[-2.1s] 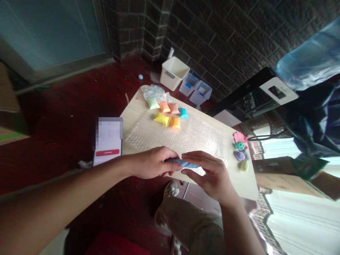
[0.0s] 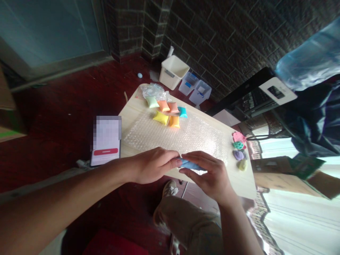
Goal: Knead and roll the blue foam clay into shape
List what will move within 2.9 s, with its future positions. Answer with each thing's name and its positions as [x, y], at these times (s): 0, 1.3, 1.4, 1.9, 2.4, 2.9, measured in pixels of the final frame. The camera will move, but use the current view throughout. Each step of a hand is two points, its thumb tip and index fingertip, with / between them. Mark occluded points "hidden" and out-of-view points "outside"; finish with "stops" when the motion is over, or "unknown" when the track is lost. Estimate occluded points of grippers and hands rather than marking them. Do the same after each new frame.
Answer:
blue foam clay: [188, 164] [187, 166] [186, 167] [184, 165] [182, 163] [178, 156]
left hand: [183, 161]/[175, 171] [176, 172]/[174, 167] [176, 175]/[175, 168] [179, 169]/[174, 170] [178, 166]/[174, 164] [172, 158]/[170, 160]
right hand: [182, 170]/[180, 156] [183, 169]/[178, 162] [183, 169]/[180, 161] [183, 169]/[180, 164] [180, 167]/[175, 158] [175, 162]/[172, 153]

